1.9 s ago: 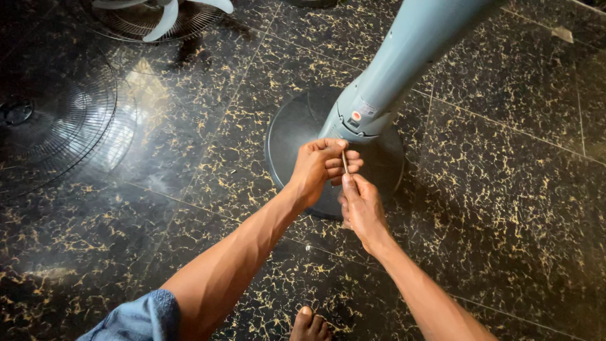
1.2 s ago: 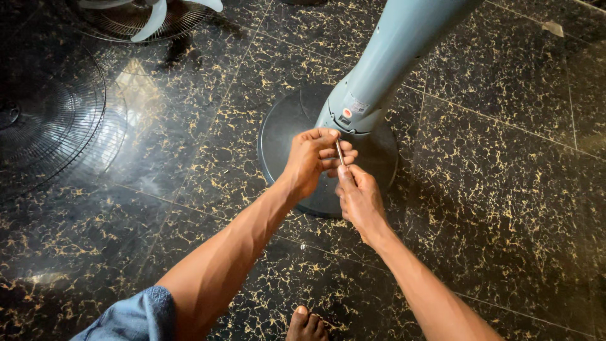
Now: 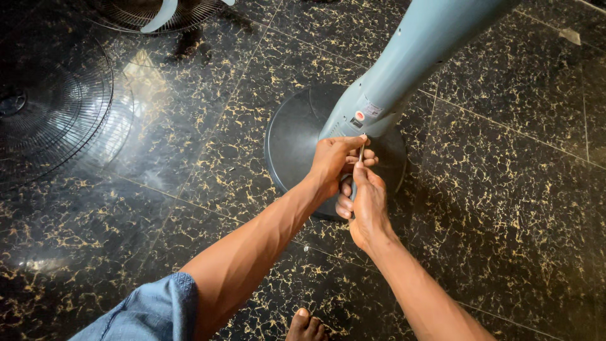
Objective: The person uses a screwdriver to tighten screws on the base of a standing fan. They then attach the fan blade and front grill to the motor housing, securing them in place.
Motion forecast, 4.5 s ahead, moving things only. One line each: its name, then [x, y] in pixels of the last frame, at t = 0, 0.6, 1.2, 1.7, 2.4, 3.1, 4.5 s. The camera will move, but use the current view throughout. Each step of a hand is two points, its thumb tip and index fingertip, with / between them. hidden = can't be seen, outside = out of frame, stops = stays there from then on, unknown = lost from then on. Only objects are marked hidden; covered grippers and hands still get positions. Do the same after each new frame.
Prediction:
left hand: [363, 136]/[367, 143] [365, 137]/[373, 142] [360, 135]/[367, 143] [361, 137]/[368, 142] [374, 145]/[358, 70] [372, 144]/[355, 73] [371, 145]/[353, 74]
right hand: [361, 163]/[347, 170] [362, 163]/[349, 170] [360, 161]/[345, 168] [361, 161]/[348, 165] [361, 162]/[352, 162] [360, 161]/[350, 158] [360, 159]/[350, 156]

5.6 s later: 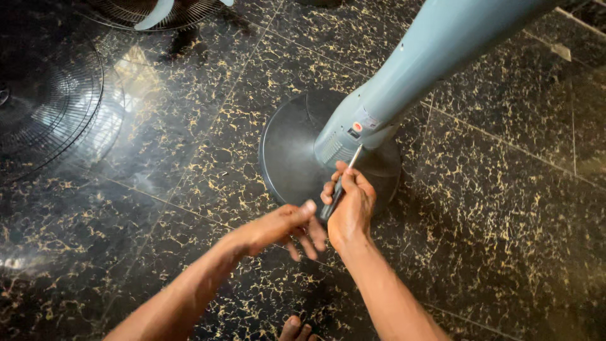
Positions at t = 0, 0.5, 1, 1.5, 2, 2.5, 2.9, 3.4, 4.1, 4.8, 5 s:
left hand: [308, 206]/[315, 239] [339, 216]/[330, 223] [347, 212]/[339, 220] [346, 206]/[339, 207] [338, 201]/[343, 212] [350, 205]/[339, 207] [343, 200]/[348, 212] [352, 201]/[337, 204] [347, 205]/[333, 207] [345, 200]/[340, 203] [352, 200]/[340, 200]
right hand: [348, 170]/[337, 165] [361, 155]/[349, 156] [356, 150]/[354, 159] [362, 151]/[355, 157] [360, 152]/[352, 159] [354, 153]/[352, 159] [360, 151]/[351, 157] [354, 151]/[352, 160] stops

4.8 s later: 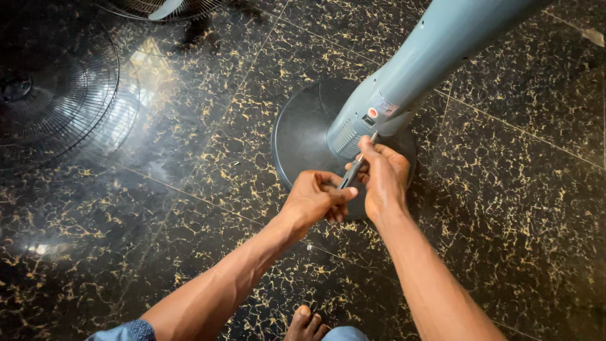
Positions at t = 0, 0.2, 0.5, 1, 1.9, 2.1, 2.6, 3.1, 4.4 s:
left hand: [353, 192]/[348, 195] [360, 192]/[348, 191] [345, 182]/[354, 199] [361, 194]/[351, 195] [337, 169]/[355, 190] [337, 169]/[352, 183] [335, 162]/[347, 181] [354, 167]/[344, 169] [359, 164]/[350, 171]
right hand: [365, 137]/[360, 149] [363, 140]/[359, 147] [369, 141]/[357, 146] [364, 139]/[360, 150] [363, 140]/[358, 150] [368, 140]/[358, 149] [429, 88]/[444, 83] [387, 101]/[417, 60] [387, 102]/[427, 61]

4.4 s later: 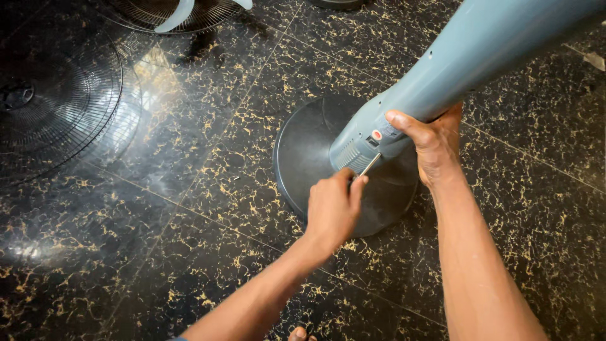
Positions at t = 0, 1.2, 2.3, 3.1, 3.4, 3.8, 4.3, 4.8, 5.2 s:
dark-handled screwdriver: [361, 175] [365, 181] [287, 185] [265, 170] [311, 181] [314, 182] [321, 187] [330, 193] [328, 194]
small metal screw: hidden hidden hidden hidden hidden [340, 182] [354, 171] stops
left hand: [363, 177]/[354, 182] [363, 173]/[380, 176] [291, 199]/[290, 192] [279, 176]/[278, 176] [330, 181]/[333, 186] [333, 181]/[334, 190] [335, 186]/[333, 201] [334, 196]/[343, 202] [332, 196]/[341, 204]
right hand: [391, 116]/[430, 77] [390, 116]/[428, 77] [388, 118]/[429, 75] [334, 206]/[331, 197] [330, 195]/[326, 183] [338, 187]/[336, 179] [355, 176]/[351, 168] [362, 173]/[357, 170] [360, 171]/[355, 170]

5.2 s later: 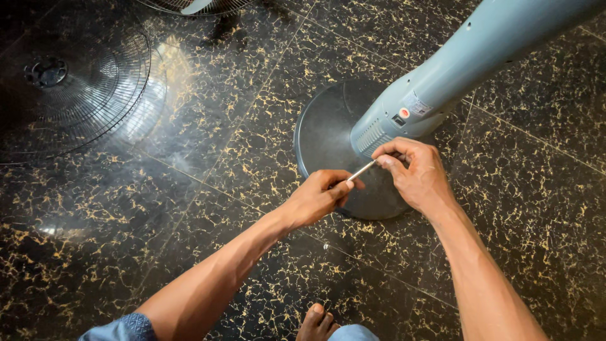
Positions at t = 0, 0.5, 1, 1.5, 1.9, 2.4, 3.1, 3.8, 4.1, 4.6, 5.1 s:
dark-handled screwdriver: [347, 181] [347, 178] [343, 172] [346, 150] [350, 145] [351, 143] [352, 140] [355, 145] [358, 143] [357, 144] [355, 149]
small metal screw: [378, 159] [377, 158] [381, 133] [379, 119] [383, 113] [385, 114] [383, 114] [386, 119] [384, 119] hidden hidden
left hand: [352, 182]/[360, 191] [353, 182]/[358, 186] [348, 180]/[356, 174] [350, 155]/[362, 148] [352, 152]/[363, 146] [352, 149]/[363, 145] [356, 145]/[366, 143] [353, 144]/[362, 150] [362, 153]/[361, 144] [362, 157]/[348, 134] [337, 161]/[346, 181]
right hand: [382, 159]/[376, 157] [381, 157]/[377, 155] [370, 152]/[372, 128] [401, 157]/[411, 139] [411, 162]/[419, 146] [410, 164]/[418, 147] [412, 165]/[419, 149] [416, 126]/[461, 97] [417, 125]/[460, 107] [370, 129]/[364, 143] [369, 129]/[362, 139]

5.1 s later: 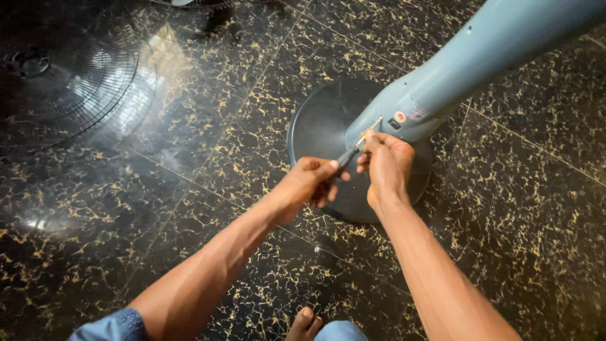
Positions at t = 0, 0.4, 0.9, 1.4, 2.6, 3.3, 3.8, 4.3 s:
left hand: [336, 162]/[344, 182] [351, 176]/[342, 178] [344, 177]/[337, 186] [344, 170]/[340, 183] [335, 162]/[327, 159] [335, 162]/[335, 169] [330, 152]/[341, 170] [338, 164]/[330, 163]

